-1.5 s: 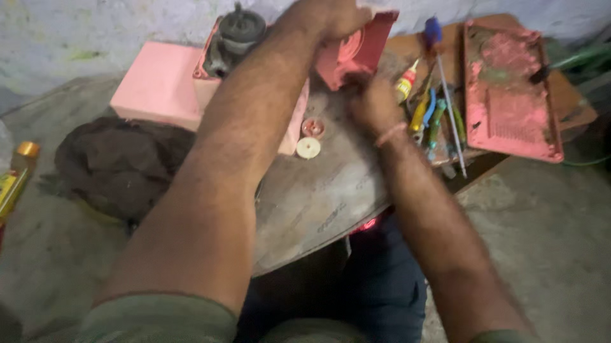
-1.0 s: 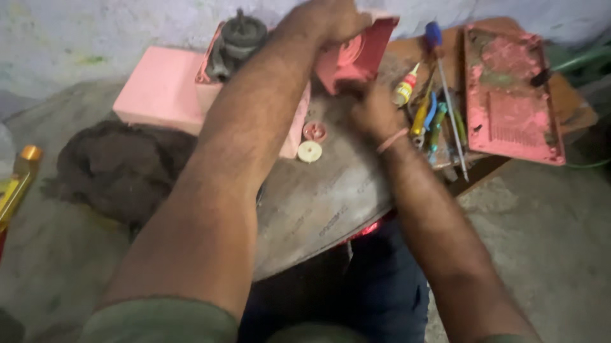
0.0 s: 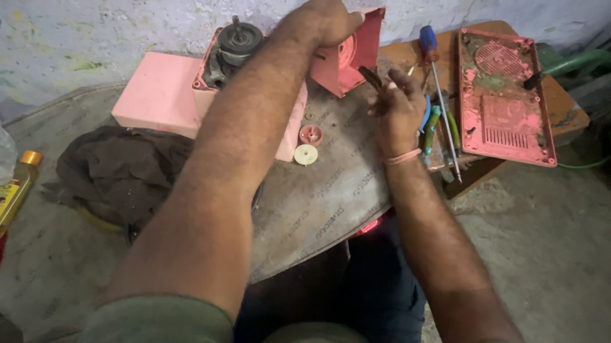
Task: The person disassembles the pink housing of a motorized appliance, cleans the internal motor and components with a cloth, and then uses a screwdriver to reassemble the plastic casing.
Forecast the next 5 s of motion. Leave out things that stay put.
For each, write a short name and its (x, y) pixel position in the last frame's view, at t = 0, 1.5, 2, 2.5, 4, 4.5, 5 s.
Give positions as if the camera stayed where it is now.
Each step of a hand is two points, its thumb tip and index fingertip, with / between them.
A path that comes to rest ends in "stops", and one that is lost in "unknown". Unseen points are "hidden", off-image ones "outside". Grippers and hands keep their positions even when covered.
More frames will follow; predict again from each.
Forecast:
dark brown cloth: (122, 175) (179, 251) (407, 180) (406, 155) (372, 173) (372, 173) (377, 178)
small dark cleaning brush: (373, 81) hidden hidden (365, 109) stops
left hand: (362, 15)/(341, 22) (110, 134)/(116, 134) (358, 114)/(343, 117) (347, 47)/(351, 16) (374, 25)/(358, 13) (377, 20)/(362, 15) unknown
right hand: (391, 84)/(390, 70) (360, 154)/(342, 129) (495, 146)/(480, 130) (436, 106)/(448, 87) (349, 98)/(347, 87) (343, 111)/(332, 96) (343, 118)/(340, 100)

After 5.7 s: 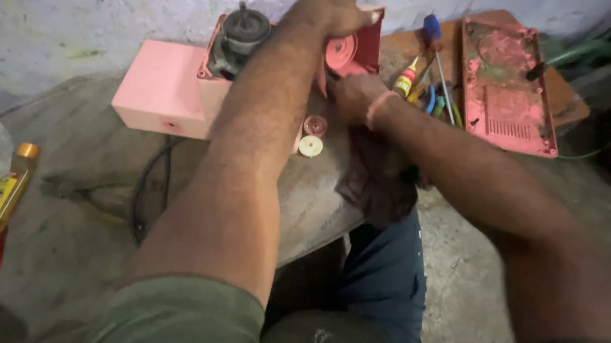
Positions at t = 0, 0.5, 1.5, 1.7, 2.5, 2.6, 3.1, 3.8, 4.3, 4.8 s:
pink plastic housing cover: (350, 50) (359, 52) (360, 48) (353, 46) (354, 56) (353, 54) (356, 52) (353, 51) (364, 38) (358, 44)
dark brown cloth: (378, 167) (387, 171) (392, 168) (383, 164) (391, 159) (382, 166) (378, 168) (380, 168) (360, 158) (363, 150)
left hand: (381, 22)/(361, 8) (386, 20)/(361, 18) (384, 20)/(359, 17) (385, 24)/(357, 21) (378, 28)/(358, 16) (379, 27)/(358, 14) (381, 28)/(359, 21) (382, 24)/(354, 21) (387, 2)/(368, 16) (385, 8)/(355, 22)
right hand: (341, 105)/(339, 93) (349, 110)/(344, 97) (353, 111)/(341, 91) (337, 92)/(337, 89) (400, 85)/(399, 68) (364, 97)/(364, 74) (345, 91)/(351, 82) (350, 89)/(355, 86) (345, 58)/(344, 41) (349, 71)/(353, 58)

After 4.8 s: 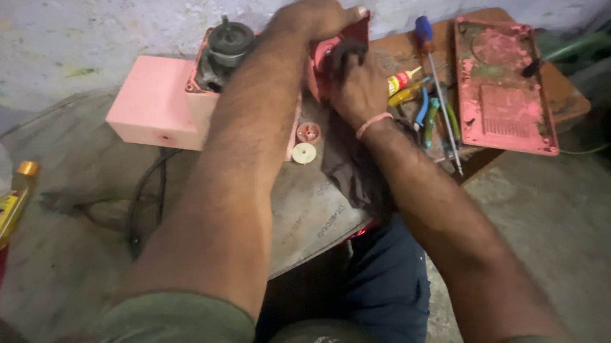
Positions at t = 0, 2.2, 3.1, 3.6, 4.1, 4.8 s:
dark brown cloth: (351, 152) (343, 141) (343, 136) (342, 154) stops
right hand: (333, 75)/(336, 61) (338, 60)/(335, 56) (339, 49)/(332, 41) (317, 66)/(318, 61) (324, 71)/(322, 61) (321, 58)/(328, 45)

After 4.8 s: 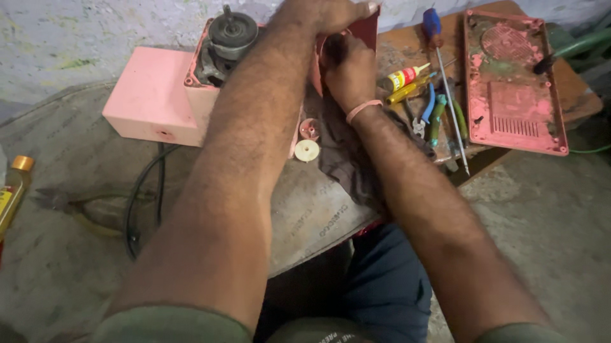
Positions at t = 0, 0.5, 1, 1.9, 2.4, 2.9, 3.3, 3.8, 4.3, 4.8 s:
dark brown cloth: (346, 151) (345, 136) (345, 144) (348, 139) (347, 142) (344, 141) (344, 142) (350, 143) (346, 156) (352, 162)
left hand: (374, 4)/outside (374, 6)/(355, 17) (375, 5)/(344, 17) (376, 4)/(342, 6) (371, 4)/(342, 27) (375, 0)/(355, 8) (373, 5)/(344, 20) (379, 4)/(348, 24) (380, 11)/outside (378, 17)/outside
right hand: (329, 50)/(336, 37) (351, 49)/(362, 37) (343, 59)/(340, 51) (350, 57)/(343, 59) (341, 41)/(343, 32) (336, 39)/(334, 20) (349, 46)/(355, 46) (334, 59)/(330, 33) (331, 73)/(321, 56) (327, 83)/(320, 70)

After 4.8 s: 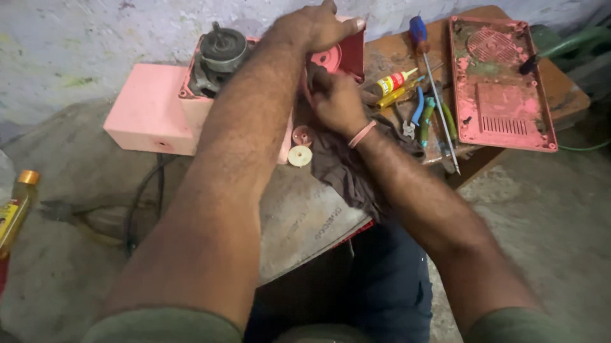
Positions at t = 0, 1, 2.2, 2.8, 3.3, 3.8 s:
dark brown cloth: (346, 164) (348, 162) (349, 162) (354, 153) (358, 150) (358, 150)
left hand: (363, 24)/(330, 3) (366, 22)/(333, 3) (366, 25)/(336, 5) (361, 13)/(345, 14) (362, 26)/(336, 22) (358, 30)/(332, 21)
right hand: (318, 89)/(311, 76) (321, 107)/(319, 96) (310, 109)/(321, 98) (316, 102)/(324, 90) (322, 119)/(325, 105) (317, 123)/(318, 107)

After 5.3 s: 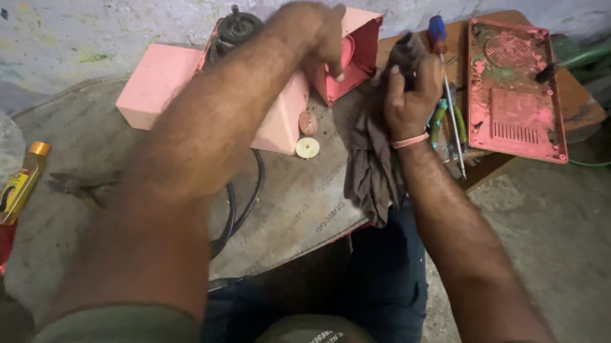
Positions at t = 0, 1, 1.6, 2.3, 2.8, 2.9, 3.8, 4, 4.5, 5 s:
pink plastic housing cover: (347, 53) (355, 39) (355, 41) (356, 40) (359, 40) (354, 45) (357, 40) (360, 46) stops
dark brown cloth: (376, 145) (366, 147) (372, 153) (372, 155) (375, 156) (368, 157) (370, 153) (375, 159) (374, 162) (376, 155)
left hand: (341, 69)/(333, 19) (373, 30)/(355, 14) (360, 30)/(361, 15) (346, 33)/(365, 15) (347, 34)/(364, 15) (347, 34)/(364, 15) (353, 40)/(366, 18) (355, 41)/(367, 20) (359, 42)/(369, 19) (364, 49)/(366, 21)
right hand: (399, 68)/(414, 52) (337, 103)/(338, 68) (335, 112)/(336, 79) (327, 112)/(337, 74) (323, 116)/(334, 72) (328, 116)/(336, 79) (321, 93)/(327, 65) (335, 112)/(342, 90) (324, 107)/(339, 73) (405, 86)/(407, 71)

